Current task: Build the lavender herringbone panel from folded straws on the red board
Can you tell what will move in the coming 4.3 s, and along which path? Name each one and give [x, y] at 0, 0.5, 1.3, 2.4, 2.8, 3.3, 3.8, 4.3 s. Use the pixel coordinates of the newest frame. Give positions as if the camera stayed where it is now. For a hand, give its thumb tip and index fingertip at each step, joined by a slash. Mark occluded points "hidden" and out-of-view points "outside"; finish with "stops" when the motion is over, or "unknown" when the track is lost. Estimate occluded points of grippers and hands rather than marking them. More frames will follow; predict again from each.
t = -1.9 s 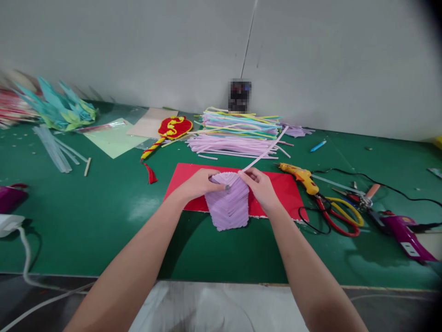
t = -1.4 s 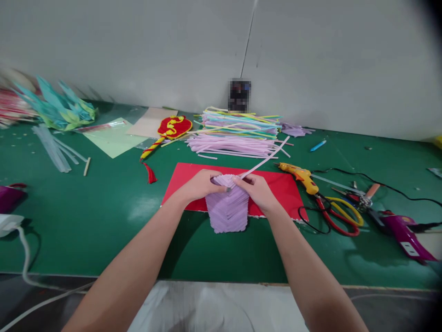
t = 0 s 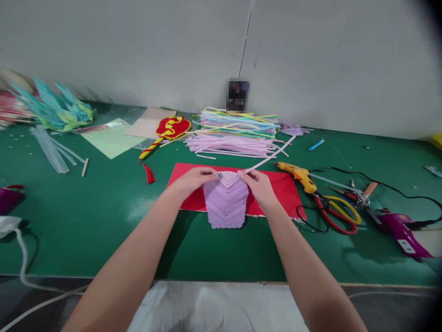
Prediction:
lavender herringbone panel: [226, 200] [229, 191] [227, 192] [226, 192] stops
pale lavender pipe-cleaner straw: [267, 160] [277, 155] [271, 158] [264, 160] [272, 159] [272, 158] [270, 158] [257, 161]
left hand: [222, 176]/[219, 178] [225, 180]/[227, 174] [228, 181]/[226, 177] [228, 180]/[224, 177] stops
right hand: [239, 173]/[237, 173] [245, 169]/[243, 169] [233, 179]/[232, 178] [234, 180]/[231, 179] [234, 180]/[232, 180] [234, 180]/[234, 182] [240, 173]/[238, 174] [300, 172]/[302, 175]

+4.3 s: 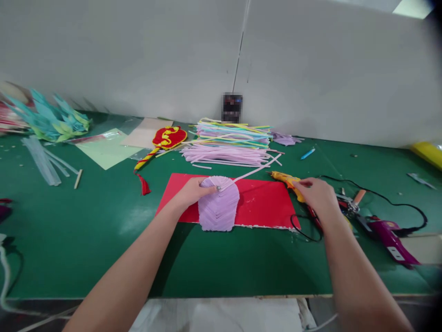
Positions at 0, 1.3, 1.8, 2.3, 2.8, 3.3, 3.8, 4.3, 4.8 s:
lavender herringbone panel: [218, 204] [219, 205] [218, 205] [218, 204] [218, 204] [215, 200] [229, 164] [233, 189] [222, 183]
pale lavender pipe-cleaner straw: [251, 172] [253, 175] [252, 174] [252, 172] [252, 171] [246, 168] [263, 136] [274, 158] [268, 146]
scissors with red and yellow handles: [315, 216] [317, 215] [321, 200] [326, 183] [284, 174] [291, 176] [298, 160] [284, 157] [270, 166]
yellow hot glue gun: [290, 182] [283, 176] stops
left hand: [220, 189]/[217, 188] [220, 191]/[219, 188] [220, 190]/[219, 188] [219, 190]/[217, 187] [219, 188]/[217, 187] [216, 183]/[213, 183] [230, 150]/[226, 142] [236, 157]/[237, 166] [228, 166]/[227, 166]
right hand: [293, 182]/[295, 185] [330, 205]/[331, 206] unknown

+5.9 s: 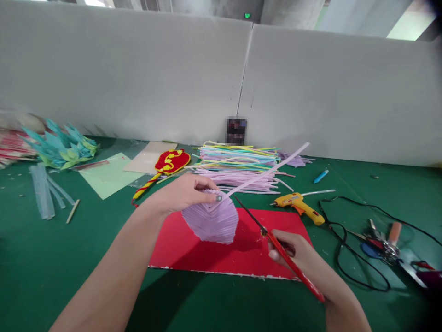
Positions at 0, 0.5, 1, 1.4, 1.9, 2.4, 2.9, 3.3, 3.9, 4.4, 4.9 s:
lavender herringbone panel: [213, 218] [217, 228] [218, 225] [219, 234] [218, 235] [218, 236] [218, 234] [223, 225] [227, 239] stops
pale lavender pipe-cleaner straw: [267, 172] [271, 188] [270, 182] [273, 190] [272, 198] [270, 194] [250, 192] stops
scissors with red and yellow handles: [274, 241] [266, 244] [265, 240] [266, 243] [266, 244] [266, 243] [264, 240] [261, 224] [279, 214] [320, 245] [335, 261]
left hand: [220, 197]/[219, 198] [225, 207]/[224, 208] [227, 205]/[225, 205] [230, 211]/[230, 210] [230, 211]/[230, 210] [229, 211]/[230, 210] [230, 211]/[228, 210] [232, 207]/[230, 207] [229, 198]/[230, 200] [210, 205]/[216, 205] [207, 204]/[211, 201]
right hand: [264, 253]/[273, 256] [256, 256]/[267, 258] [258, 253]/[262, 256] [257, 251]/[264, 258] [255, 255]/[260, 257] [255, 254]/[263, 260] [254, 251]/[260, 256] [263, 231]/[264, 226] [280, 225]/[284, 218] [324, 251]/[323, 242] [269, 210]/[264, 205]

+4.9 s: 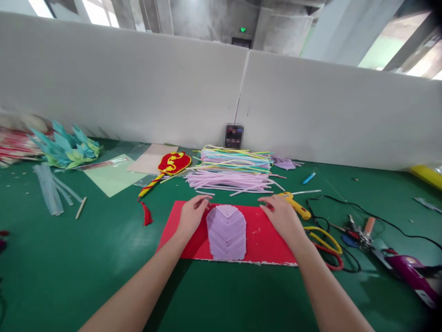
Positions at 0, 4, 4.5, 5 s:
pale lavender pipe-cleaner straw: [246, 189] [242, 208] [244, 204] [232, 202]
right hand: [263, 205]/[259, 201] [235, 219]/[232, 220] [235, 213]/[233, 213] [249, 203]/[246, 204]

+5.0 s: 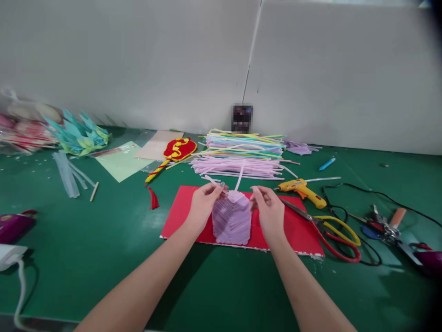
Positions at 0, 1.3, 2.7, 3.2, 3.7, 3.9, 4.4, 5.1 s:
pale lavender pipe-cleaner straw: [236, 187] [247, 195] [242, 201] [243, 201] [241, 203] stops
left hand: [224, 185]/[225, 189] [215, 191]/[217, 193] [220, 194]/[222, 190] [222, 195]/[222, 189] [221, 194]/[222, 190] [221, 194]/[222, 190] [221, 194]/[220, 188] [220, 192]/[217, 187]
right hand: [255, 189]/[252, 190] [249, 192]/[248, 195] [238, 201]/[237, 210] [238, 201]/[238, 210] [237, 202]/[238, 212] [237, 202]/[238, 211] [236, 204]/[237, 213] [231, 212]/[231, 201]

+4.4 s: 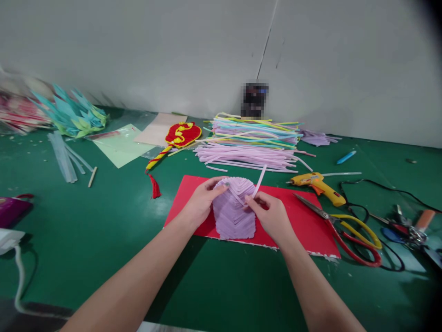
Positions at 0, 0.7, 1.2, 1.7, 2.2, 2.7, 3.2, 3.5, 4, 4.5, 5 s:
lavender herringbone panel: [234, 208] [234, 207] [234, 208] [234, 210] [235, 212] [236, 213] [237, 216] [236, 218] [237, 215] stops
left hand: [229, 186]/[228, 180] [229, 183]/[224, 178] [229, 184]/[226, 179] [230, 184]/[227, 180] [232, 188]/[230, 182] [233, 188]/[231, 181] [233, 192]/[233, 184] [238, 191]/[236, 187] [235, 189]/[232, 183] stops
right hand: [246, 198]/[247, 207] [240, 206]/[241, 194] [242, 205]/[239, 197] [244, 203]/[240, 196] [246, 199]/[244, 201] [248, 198]/[249, 199] [250, 199]/[248, 200] [249, 201]/[247, 202] [249, 201]/[250, 197] [251, 203]/[250, 196] [253, 200]/[255, 198]

